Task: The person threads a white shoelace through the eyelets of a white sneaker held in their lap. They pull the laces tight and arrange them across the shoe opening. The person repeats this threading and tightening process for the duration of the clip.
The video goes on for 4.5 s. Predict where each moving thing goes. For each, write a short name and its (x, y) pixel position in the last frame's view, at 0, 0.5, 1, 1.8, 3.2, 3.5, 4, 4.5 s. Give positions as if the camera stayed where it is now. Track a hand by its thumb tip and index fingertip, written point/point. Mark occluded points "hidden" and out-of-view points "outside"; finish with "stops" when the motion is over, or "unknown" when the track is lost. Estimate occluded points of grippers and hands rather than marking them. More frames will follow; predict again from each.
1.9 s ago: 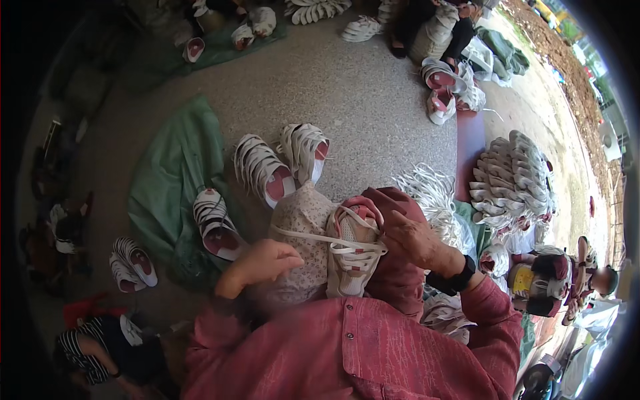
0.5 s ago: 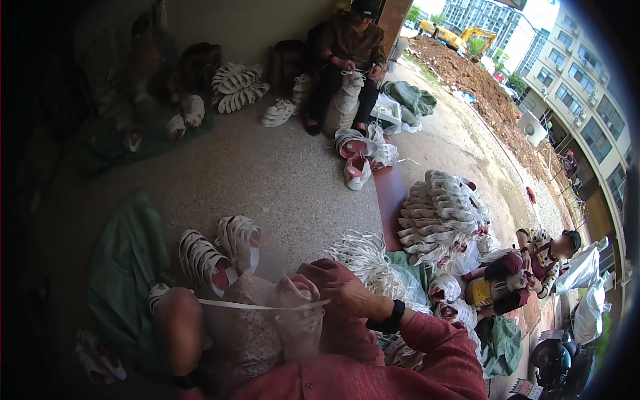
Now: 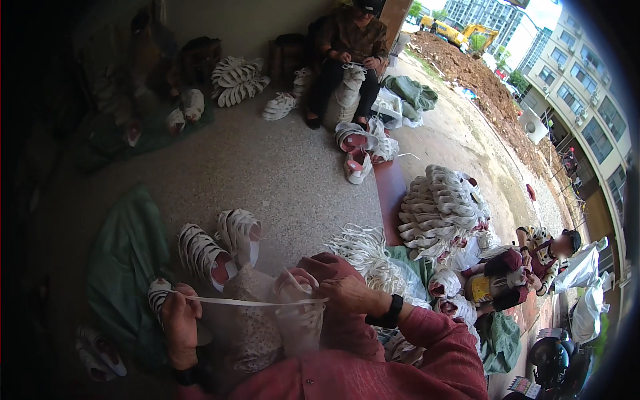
white shoelace: (285, 305) (286, 310) (293, 308) (297, 310) (297, 313) (300, 314) (297, 308) (304, 299)
left hand: (177, 294)/(188, 293) (177, 314)/(190, 319) (209, 287)/(221, 288) (266, 299)/(265, 299) (285, 302)/(282, 301) (284, 300)/(278, 299) (272, 326)/(263, 317) (286, 296)/(281, 290)
right hand: (325, 303)/(317, 294) (331, 307)/(334, 300) (365, 383)/(373, 383) (309, 397)/(304, 388) (290, 298)/(286, 294) (290, 298)/(287, 294) (323, 288)/(309, 280) (359, 276)/(359, 278)

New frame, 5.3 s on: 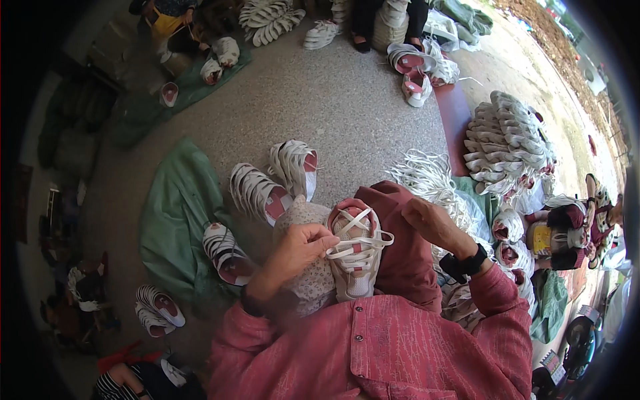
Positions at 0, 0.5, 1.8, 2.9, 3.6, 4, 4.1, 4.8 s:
white and pink sneaker: (355, 252) (352, 252) (288, 231) (345, 278) hidden hidden hidden hidden
white shoelace: (357, 245) (354, 246) (255, 212) hidden hidden hidden hidden hidden
white and pink sneaker: hidden hidden (354, 254) (383, 238) (362, 267) (360, 250) (365, 249) (374, 233)
left hand: (337, 240)/(336, 244) (309, 238)/(313, 232) (222, 204)/(226, 195) (358, 241)/(362, 236) (358, 236)/(353, 206) (346, 228)/(344, 204) (351, 228)/(346, 202) (373, 245)/(373, 212)
right hand: (409, 218)/(407, 213) (408, 230)/(389, 216) (405, 235)/(401, 227) (414, 206)/(407, 194) (358, 219)/(367, 219) (421, 182)/(411, 182) (470, 181)/(459, 178) (444, 219)/(445, 214)

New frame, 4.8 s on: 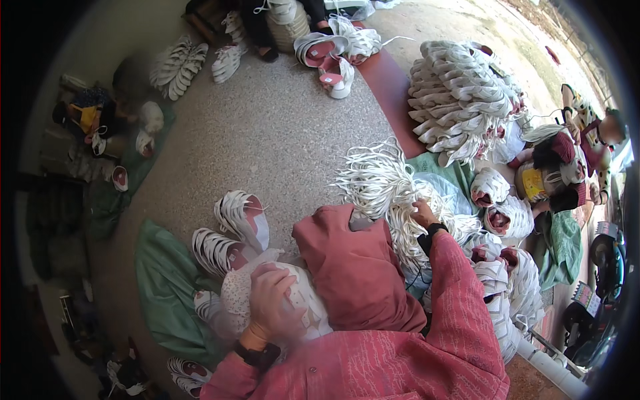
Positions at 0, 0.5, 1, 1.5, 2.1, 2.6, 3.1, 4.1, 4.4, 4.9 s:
white and pink sneaker: (298, 300) (297, 301) (298, 319) (290, 316) stops
white shoelace: hidden (475, 91) (330, 283) (267, 321) (289, 289) (316, 301) (353, 306) (334, 338) (331, 341) (326, 337)
left hand: (304, 308)/(290, 278) (305, 307)/(292, 279) (312, 339)/(304, 289) (165, 365)/(183, 367) (162, 346)/(163, 346) (177, 343)/(173, 336) (184, 322)/(184, 309) (170, 331)/(167, 323) (239, 291)/(239, 273) (267, 295)/(252, 273)
right hand: (404, 210)/(404, 203) (514, 56)/(499, 30) (325, 321)/(303, 308) (359, 272)/(356, 261) (418, 232)/(392, 244) (483, 198)/(479, 204) (514, 199)/(510, 197) (482, 176)/(475, 165) (309, 265)/(307, 254) (287, 283)/(288, 274)

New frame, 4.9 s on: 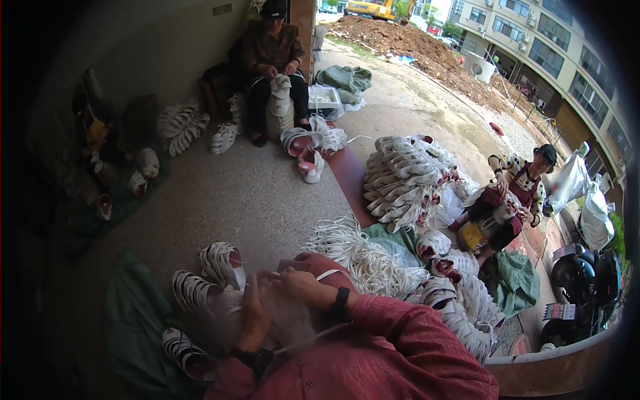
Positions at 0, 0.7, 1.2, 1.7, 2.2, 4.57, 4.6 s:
white shoelace: (310, 339) (328, 278) (298, 345) (289, 348) (299, 345) stops
left hand: (266, 290)/(255, 275) (260, 296)/(256, 281) (206, 306)/(204, 294) (187, 329)/(173, 319) (281, 323)/(283, 316) (294, 333)/(285, 316) (294, 333)/(285, 316)
right hand: (280, 289)/(281, 285) (282, 299)/(281, 293) (294, 286)/(287, 284) (333, 275)/(334, 276) (307, 318)/(303, 315) (301, 322)/(290, 316) (300, 323)/(289, 318)

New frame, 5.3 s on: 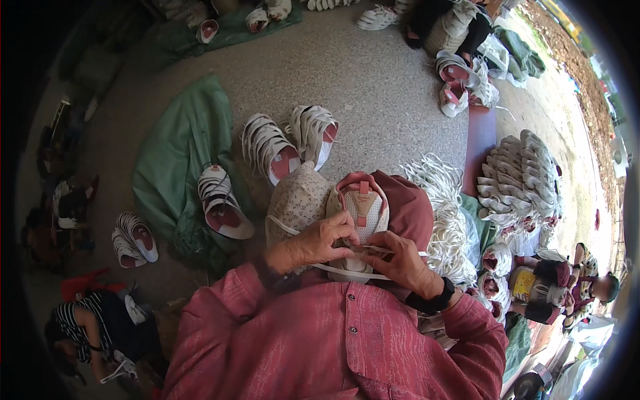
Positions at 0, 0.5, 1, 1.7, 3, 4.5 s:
white shoelace: (352, 273) (351, 273) (354, 273) (355, 274) (355, 243) (366, 246)
left hand: (351, 255)/(355, 243) (351, 256)/(357, 238) (351, 257)/(357, 233) (351, 256)/(353, 241) (199, 196)/(201, 204) (362, 244)/(371, 229)
right hand: (368, 255)/(372, 245) (373, 254)/(370, 247) (374, 248)/(370, 241) (367, 248)/(364, 241) (531, 278)/(539, 270) (380, 251)/(383, 251)

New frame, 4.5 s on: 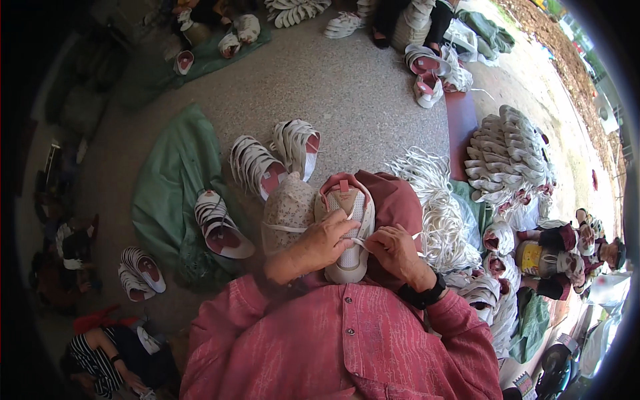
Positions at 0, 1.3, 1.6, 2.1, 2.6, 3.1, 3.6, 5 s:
white shoelace: (357, 242) (339, 241) (341, 241) (348, 242) (369, 248) (366, 250) (365, 248) (361, 240)
left hand: (352, 240)/(358, 225) (317, 238)/(321, 239) (328, 242)/(325, 241) (336, 242)/(329, 239) (335, 239)/(334, 226) (333, 248)/(335, 230) (333, 240)/(343, 200) (356, 230)/(354, 223)
right hand: (371, 245)/(374, 245) (366, 245)/(350, 222) (366, 241)/(360, 229) (365, 241)/(363, 230) (359, 240)/(357, 229) (345, 235)/(332, 226) (334, 222)/(326, 215) (371, 241)/(363, 228)

